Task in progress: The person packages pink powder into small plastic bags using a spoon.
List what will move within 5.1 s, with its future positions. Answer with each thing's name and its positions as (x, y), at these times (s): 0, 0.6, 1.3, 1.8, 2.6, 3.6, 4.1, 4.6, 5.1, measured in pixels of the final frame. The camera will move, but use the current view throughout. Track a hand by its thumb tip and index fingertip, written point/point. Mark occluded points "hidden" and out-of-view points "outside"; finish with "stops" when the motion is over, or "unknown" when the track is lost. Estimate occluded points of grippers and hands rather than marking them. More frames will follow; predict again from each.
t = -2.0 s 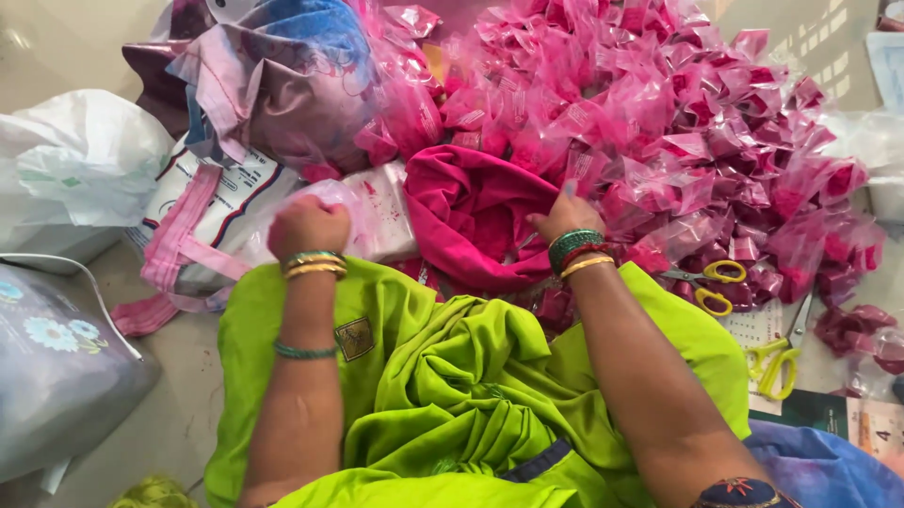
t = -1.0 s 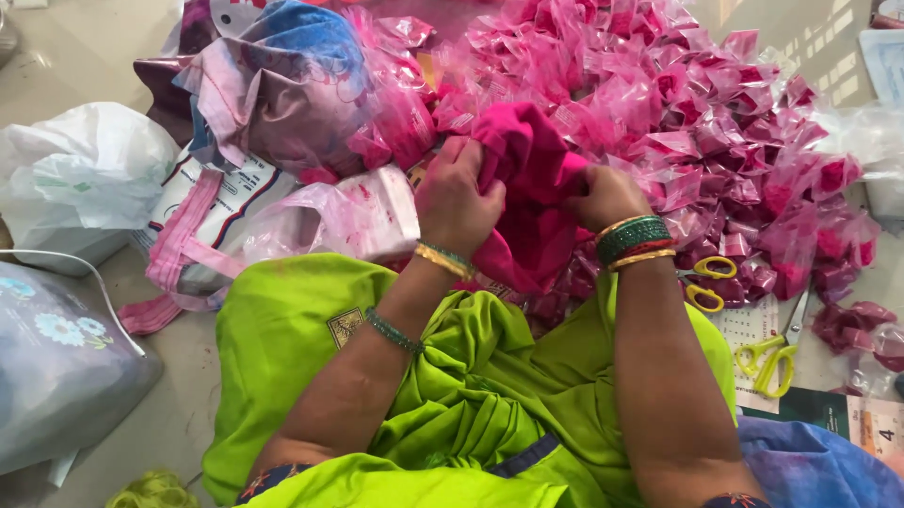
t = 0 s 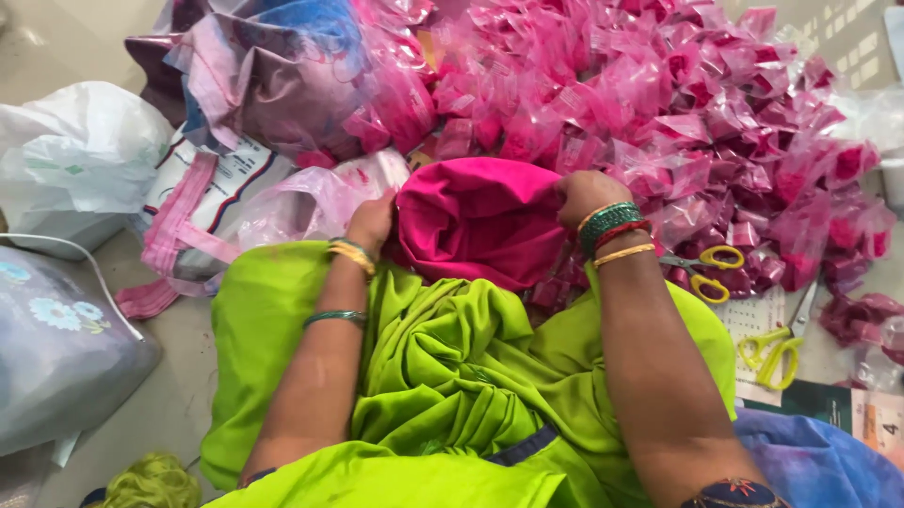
magenta cloth bag of powder: (480, 223) (499, 231) (505, 213) (494, 221) (489, 188) (486, 187) (458, 180) (473, 191) (485, 183)
left hand: (401, 200)/(405, 213) (444, 198)/(433, 201) (460, 177)/(463, 167) (435, 212)/(433, 205) (431, 135)/(429, 132) (420, 135)/(419, 126) (368, 131)/(363, 129) (447, 181)/(450, 165) (452, 202)/(449, 157)
right hand: (565, 211)/(556, 195) (570, 229)/(563, 207) (576, 218)/(566, 201) (573, 224)/(567, 201) (565, 199)/(559, 181) (553, 184)/(550, 169) (549, 185)/(551, 170) (551, 180)/(560, 165) (582, 189)/(585, 178)

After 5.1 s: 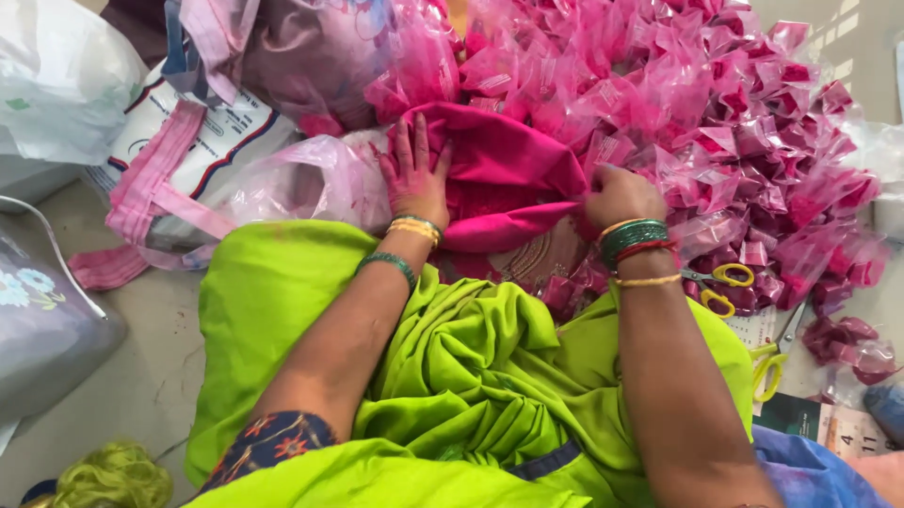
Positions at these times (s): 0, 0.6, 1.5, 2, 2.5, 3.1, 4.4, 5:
magenta cloth bag of powder: (487, 176) (470, 190) (488, 190) (485, 193) (475, 199) stops
small metal spoon: hidden (513, 194) (552, 213) (509, 218) (482, 233) (492, 230) stops
small clear plastic pouch: hidden hidden hidden hidden hidden hidden (501, 204) (482, 206)
left hand: (447, 191)/(449, 142) (496, 282)/(516, 262) (494, 174)/(500, 169) (457, 173)/(465, 162) (305, 173)/(293, 162) (339, 178)/(320, 181) (472, 219)/(479, 222) (450, 198)/(455, 205)
right hand: (586, 192)/(590, 180) (567, 187)/(577, 176) (583, 208)/(589, 192) (558, 211)/(568, 201) (554, 209)/(570, 201) (554, 168)/(559, 169) (519, 182)/(523, 182) (511, 203)/(514, 185)

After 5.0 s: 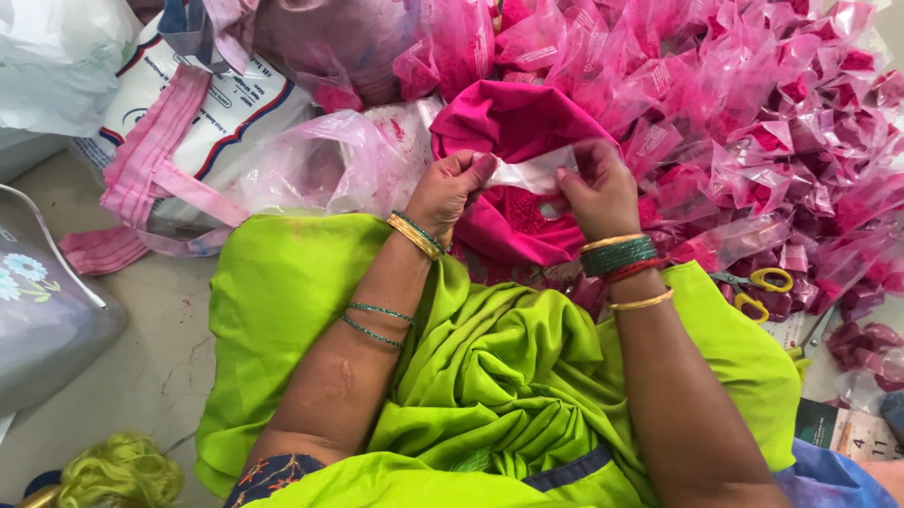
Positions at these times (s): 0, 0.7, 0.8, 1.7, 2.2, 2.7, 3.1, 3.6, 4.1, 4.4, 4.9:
small metal spoon: (565, 212) (565, 212) (565, 212) (565, 212) (565, 212) (565, 212) (575, 213) (551, 212) (577, 194) (574, 187) (549, 176)
small clear plastic pouch: (528, 172) (505, 223) (504, 217) (482, 175) (460, 173) (447, 169) (454, 165) (458, 152) stops
left hand: (492, 160)/(497, 168) (504, 189)/(498, 196) (503, 185)/(495, 190) (491, 160)/(490, 142) (446, 139)/(453, 136) (429, 138)/(439, 134) (434, 132)/(446, 129) (447, 123)/(457, 121) (453, 127)/(461, 123) (447, 123)/(457, 120) (447, 116)/(451, 118)
right hand: (561, 171)/(567, 151) (530, 222)/(518, 213) (529, 231)/(516, 224) (483, 247)/(464, 201) (503, 223)/(476, 189) (599, 182)/(617, 170) (603, 203)/(614, 206) (615, 199)/(627, 200) (615, 195)/(621, 192) (619, 189)/(637, 189) (614, 172)/(633, 179)

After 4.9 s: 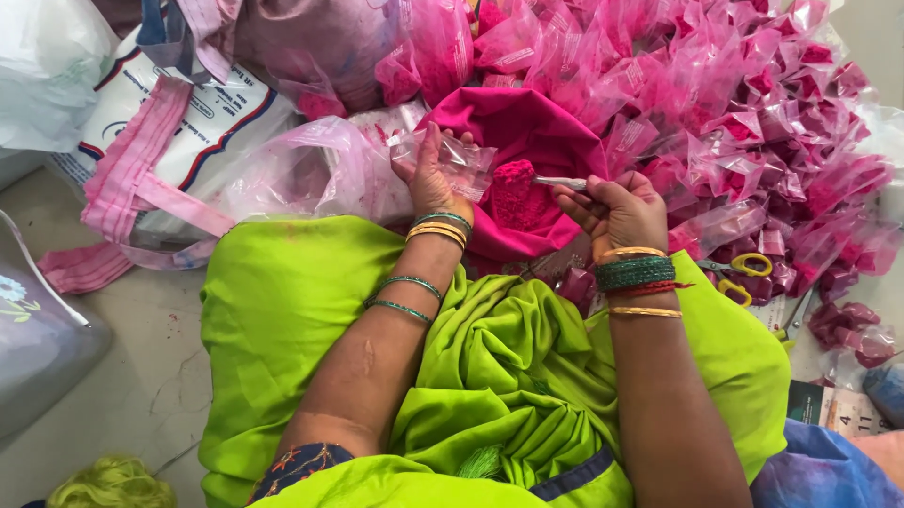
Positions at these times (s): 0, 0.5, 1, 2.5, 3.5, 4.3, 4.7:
small metal spoon: (545, 179) (480, 183) (543, 221) (552, 183) (555, 160) (541, 207) (548, 188)
left hand: (430, 128)/(434, 131) (410, 133)/(429, 136) (417, 128)/(435, 128) (410, 127)/(434, 123) (394, 135)/(442, 116) stops
right hand: (595, 176)/(614, 182) (504, 218)/(511, 228) (588, 217)/(586, 218) (599, 188)/(615, 193) (577, 184)/(585, 202) (578, 208)/(577, 207) (580, 197)/(585, 195)

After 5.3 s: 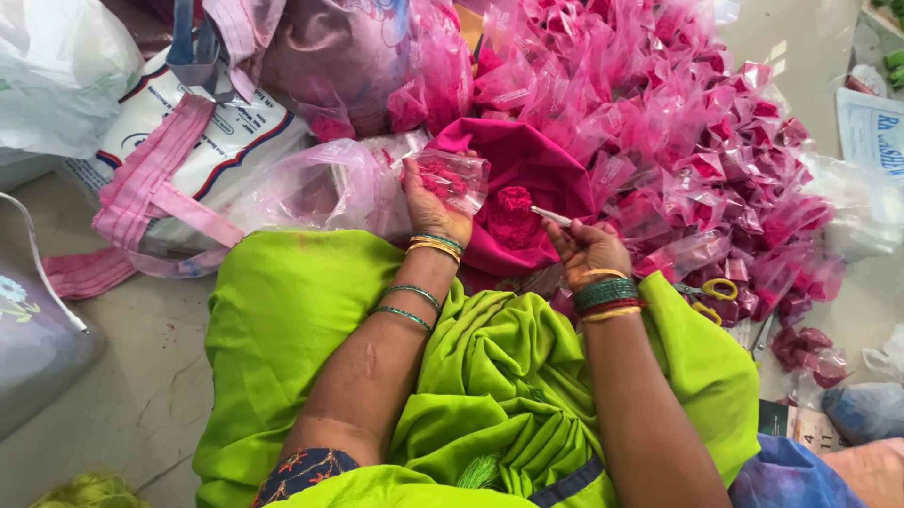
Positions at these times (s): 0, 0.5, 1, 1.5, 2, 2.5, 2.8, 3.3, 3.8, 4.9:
small metal spoon: (540, 212) (538, 198) (472, 185) (539, 234) (536, 230) (542, 230) (549, 224) (545, 216) (527, 199) hidden
small clear plastic pouch: (449, 178) (453, 174) (448, 175) (453, 176) (453, 177) (452, 179) (454, 182) (449, 179) (448, 176) (468, 189)
left hand: (402, 155)/(441, 145) (408, 152)/(441, 145) (399, 158)/(445, 143) (404, 159)/(446, 143) (403, 158)/(447, 144) (401, 161)/(444, 147) (402, 162)/(443, 149) (400, 161)/(438, 150) (401, 161)/(441, 147) (423, 168)/(472, 154)
right hand: (576, 223)/(587, 227) (582, 207)/(595, 213) (488, 215)/(492, 221) (582, 231)/(581, 231) (574, 232)/(570, 231) (582, 234)/(577, 234) (580, 228)/(582, 228) (581, 225)/(594, 226) (575, 205)/(592, 214) (538, 216)/(527, 188)

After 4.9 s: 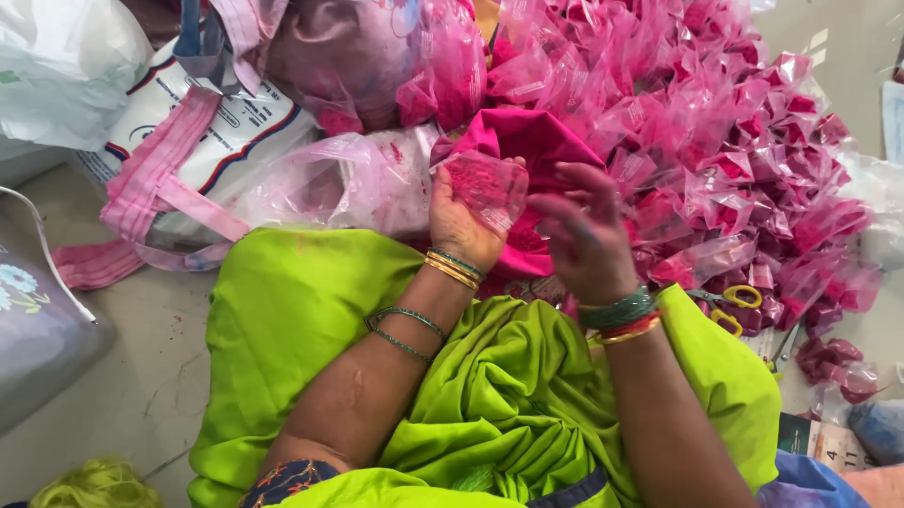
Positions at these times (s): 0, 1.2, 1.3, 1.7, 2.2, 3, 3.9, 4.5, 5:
small clear plastic pouch: (484, 188) (542, 188) (537, 189) (560, 182) (557, 188) (540, 219) outside hidden hidden
left hand: (440, 164)/(489, 152) (520, 206)/(529, 185) (520, 209)/(524, 189) (519, 208)/(529, 189) (520, 222)/(516, 204) (520, 206)/(527, 203) (426, 111)/(441, 84) (390, 74)/(414, 40) (331, 211)/(329, 208)
right hand: (554, 220)/(544, 191) (572, 196)/(575, 194) (575, 195)/(578, 194) (583, 192)/(585, 190) (590, 193)/(590, 190) (560, 232)/(567, 213) outside outside (576, 198)/(581, 190)

